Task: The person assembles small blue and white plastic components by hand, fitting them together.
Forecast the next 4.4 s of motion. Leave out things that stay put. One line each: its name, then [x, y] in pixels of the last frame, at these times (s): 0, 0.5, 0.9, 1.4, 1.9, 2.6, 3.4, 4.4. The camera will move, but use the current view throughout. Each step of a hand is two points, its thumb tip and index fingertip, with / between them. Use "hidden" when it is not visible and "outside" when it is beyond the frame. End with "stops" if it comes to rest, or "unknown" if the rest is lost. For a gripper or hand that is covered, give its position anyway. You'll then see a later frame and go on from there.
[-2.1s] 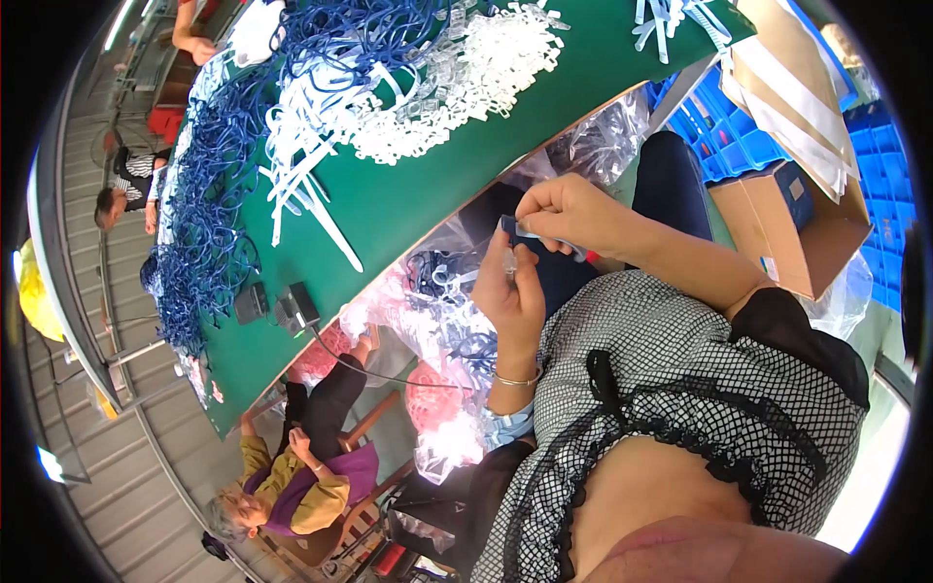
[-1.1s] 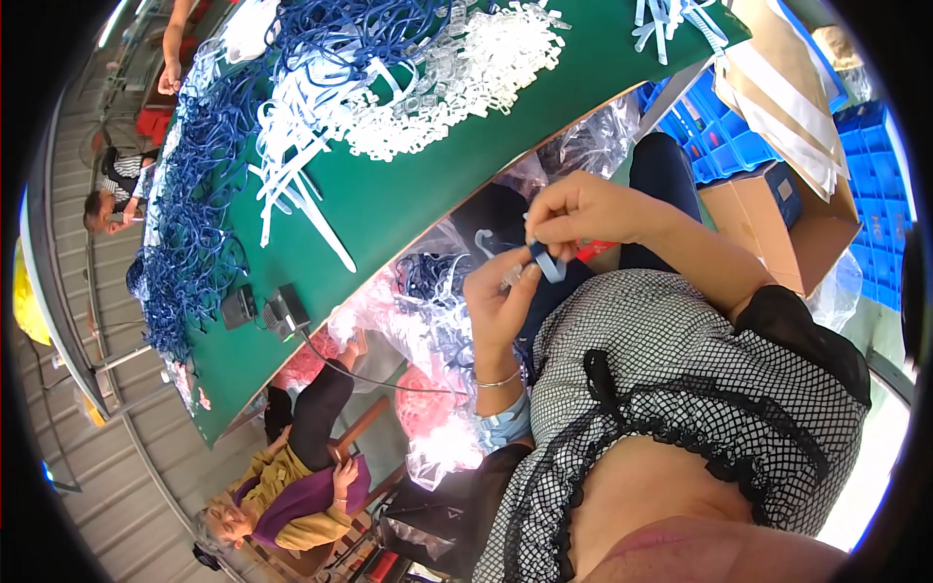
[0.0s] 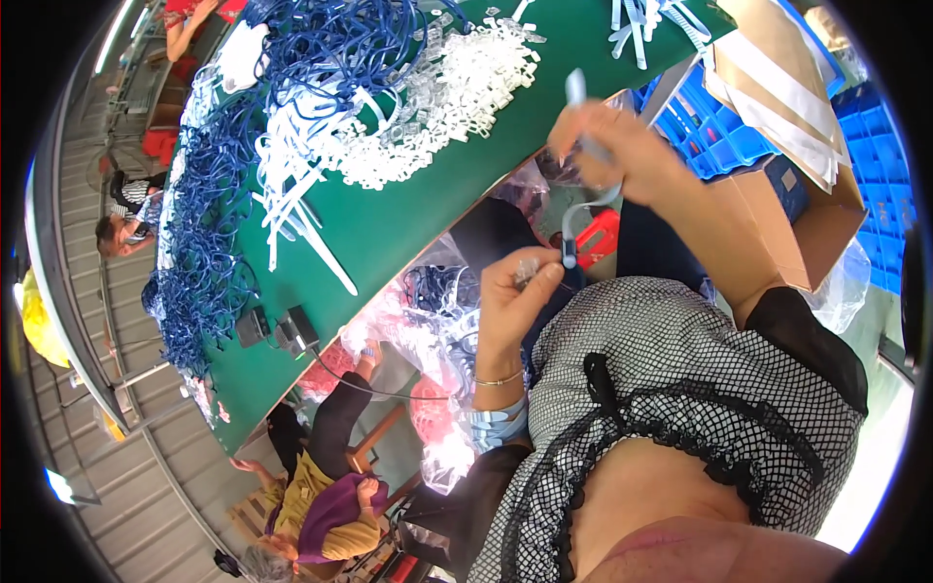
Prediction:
light blue plastic strap: [601, 182] [541, 128] [551, 127] [523, 165] [553, 199] [528, 197] [511, 226] [542, 226]
navy cord with tab: [569, 254] [582, 211] hidden hidden hidden hidden hidden hidden
small white plastic loop: hidden hidden [478, 140] [503, 163] [536, 198] [548, 197] [521, 228] hidden
clear plastic buckle: [526, 270] [527, 216] [504, 198] [472, 173] [497, 200] [519, 216] [502, 233] [530, 230]
left hand: [556, 269]/[558, 259] [544, 211]/[546, 204] [488, 136]/[473, 141] [495, 165]/[499, 163] [520, 192]/[526, 193] [508, 213]/[520, 209] [476, 229]/[501, 225] [522, 232]/[522, 220]
right hand: [580, 115]/[575, 147] [553, 139]/[550, 134] [558, 141]/[552, 144] [545, 169]/[549, 170] [534, 207]/[524, 185] [549, 205]/[538, 193] [525, 239]/[520, 228] [558, 227]/[555, 223]

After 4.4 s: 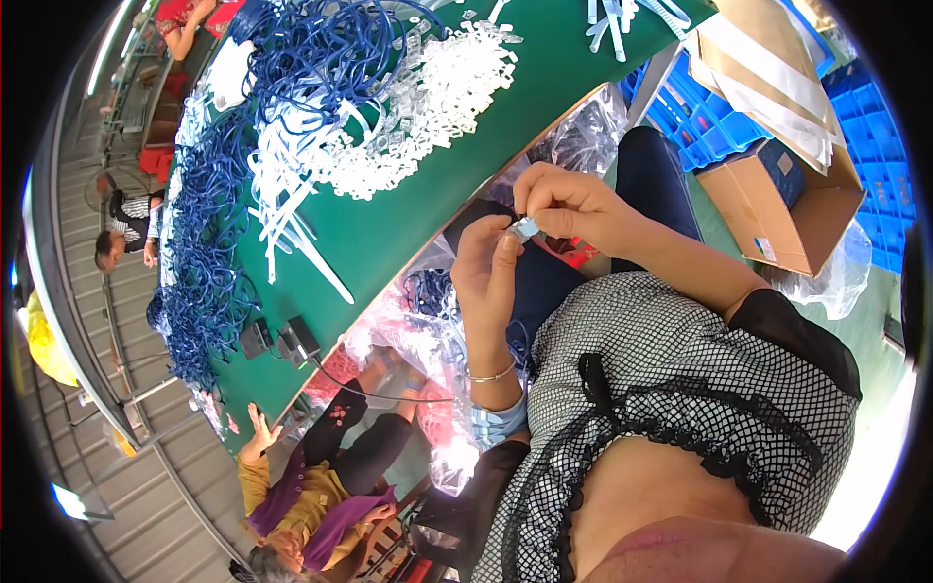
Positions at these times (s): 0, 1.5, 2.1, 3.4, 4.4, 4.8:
light blue plastic strap: [526, 227] [503, 258] [514, 248] [424, 285] hidden hidden
clear plastic buckle: [515, 232] [499, 264] [508, 254] [428, 309] hidden hidden
navy cord with tab: hidden hidden hidden hidden [418, 139] [369, 174]
left hand: [508, 234]/[508, 222] [521, 254]/[502, 239] [503, 255]/[507, 247] [416, 329]/[431, 307] [387, 162]/[386, 143] [337, 193]/[341, 180]
right hand: [542, 227]/[539, 223] [514, 243]/[516, 239] [523, 233]/[526, 238] [396, 148]/[387, 138] [412, 98]/[408, 94] [465, 79]/[440, 58]

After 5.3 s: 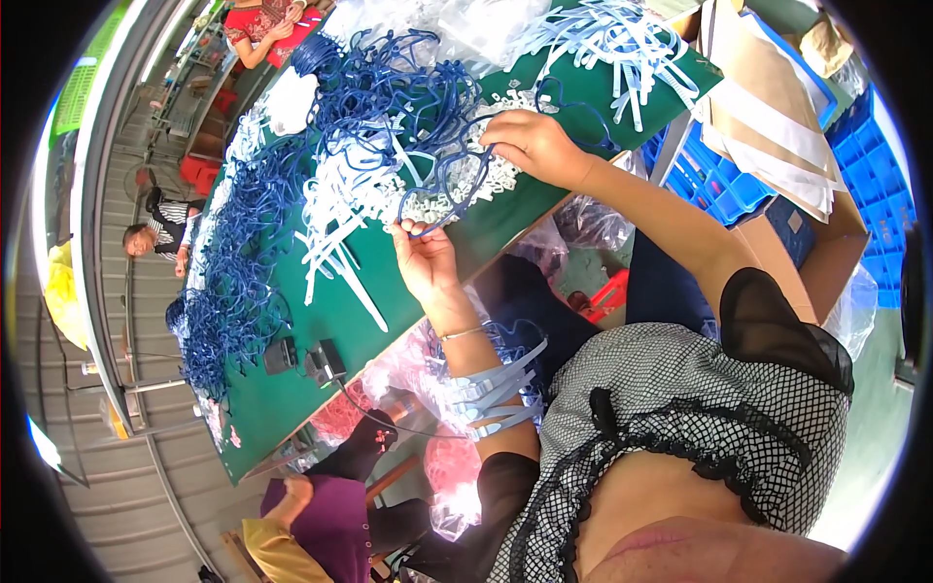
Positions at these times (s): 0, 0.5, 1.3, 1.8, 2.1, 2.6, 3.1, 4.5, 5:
navy cord with tab: [420, 219] [400, 240] [475, 278] [579, 291] [588, 293] [583, 296] hidden [599, 292] [572, 266]
navy cord with tab: [469, 175] [440, 157] [489, 157] stops
light blue plastic strap: hidden hidden hidden hidden hidden hidden [626, 84] [660, 132] [647, 288]
left hand: [387, 228]/[394, 221] [363, 260]/[378, 257] [408, 317]/[405, 300] [548, 296]/[554, 276] [567, 302]/[574, 279] [569, 305]/[577, 283] unknown
right hand: [497, 150]/[490, 141] [483, 130]/[481, 120] [594, 124]/[585, 109] [631, 100]/[627, 97] [626, 102]/[618, 102] [644, 113]/[626, 105] [636, 85]/[623, 73] [671, 133]/[658, 123] [622, 253]/[617, 247]

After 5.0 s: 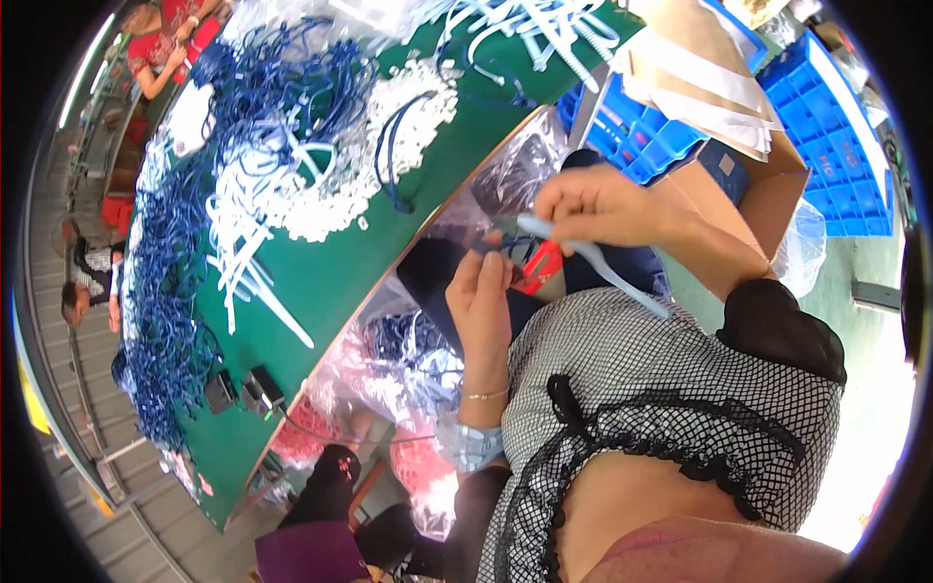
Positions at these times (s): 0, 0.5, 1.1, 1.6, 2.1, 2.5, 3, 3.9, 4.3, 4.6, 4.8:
navy cord with tab: [499, 245] [509, 247] [521, 265] [530, 280] [533, 274] [497, 265] [509, 279] [523, 269] [507, 264] hidden hidden
light blue plastic strap: [590, 258] [549, 269] [525, 283] [535, 302] [538, 298] [509, 294] [517, 233] [521, 240] [491, 239] [461, 233] [457, 232]
left hand: [492, 258]/[497, 235] [512, 258]/[508, 231] [509, 276]/[498, 255] [529, 294]/[527, 293] [531, 294]/[535, 287] [497, 291]/[504, 284] [504, 291]/[512, 286] [517, 281]/[525, 281] [500, 277]/[498, 266] [366, 228]/[358, 238] [364, 232]/[357, 237]
right hand: [556, 223]/[548, 217] [525, 249]/[525, 256] [509, 261]/[508, 266] [537, 266]/[532, 275] [536, 254]/[537, 255] [503, 229]/[512, 228] [523, 172]/[513, 182] [491, 200]/[499, 194] [472, 217]/[474, 211] [468, 227]/[464, 240] [467, 227]/[454, 236]

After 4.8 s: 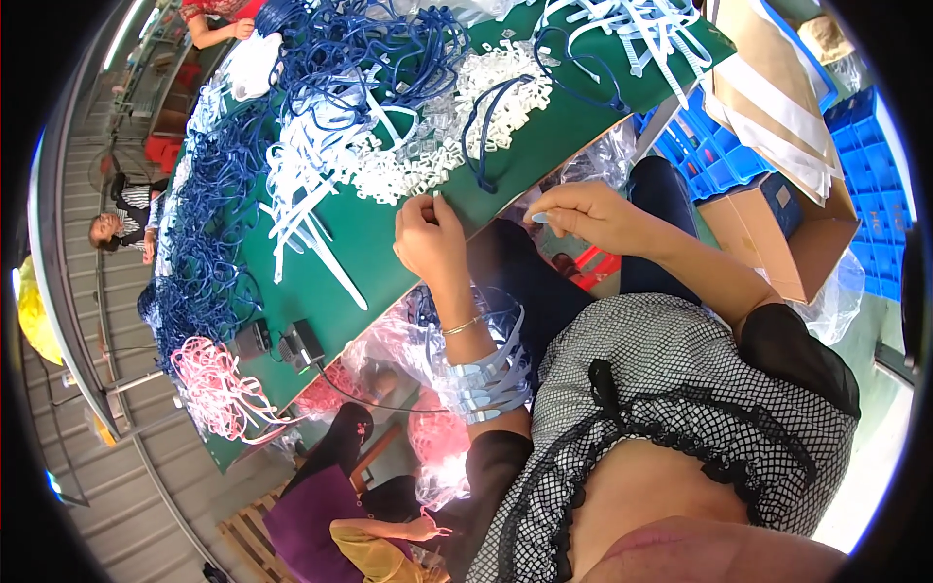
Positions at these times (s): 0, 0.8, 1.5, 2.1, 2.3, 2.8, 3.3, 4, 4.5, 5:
light blue plastic strap: [541, 217] [534, 235] [550, 210] [552, 199] [554, 203] [561, 203] [538, 236] [535, 247] [555, 250] [561, 260]
small white plastic loop: [436, 194] [528, 235] [546, 210] [564, 197] [566, 201] [574, 201] [558, 234] [547, 242] [553, 252] [558, 261]
clear plastic buckle: hidden hidden hidden hidden hidden [391, 134] [514, 240] [515, 253] [547, 255] [543, 274]
left hand: [438, 198]/[430, 202] [525, 242]/[519, 232] [507, 213]/[508, 221] [410, 151]/[412, 137] [408, 153]/[409, 139] [393, 148]/[392, 143] [485, 237]/[516, 249] [491, 247]/[521, 251] [539, 253]/[541, 249] [531, 265]/[542, 264]
right hand: [552, 214]/[536, 220] [545, 236]/[544, 217] [547, 224]/[544, 209] [563, 208]/[561, 197] [566, 215]/[563, 201] [572, 217]/[566, 203] [558, 243]/[545, 230] [547, 257]/[536, 240] [568, 241]/[566, 240] [560, 273]/[558, 257]

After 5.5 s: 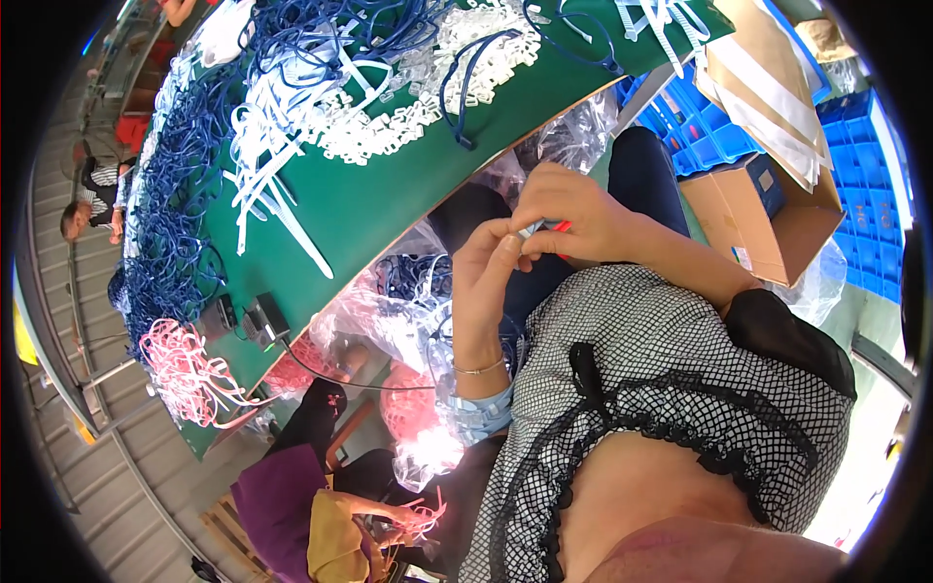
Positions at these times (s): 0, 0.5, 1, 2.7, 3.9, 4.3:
light blue plastic strap: hidden hidden hidden hidden [480, 245] [563, 263]
navy cord with tab: hidden hidden hidden hidden [454, 240] [495, 232]
left hand: [512, 238]/[523, 232] [524, 230]/[503, 220] [526, 240]/[517, 227] [439, 288]/[441, 272] [468, 261]/[460, 243] [508, 250]/[495, 232]
right hand: [529, 238]/[523, 222] [525, 221]/[528, 217] [545, 217]/[546, 221] [390, 319]/[371, 317] [471, 241]/[471, 241] [509, 230]/[503, 238]

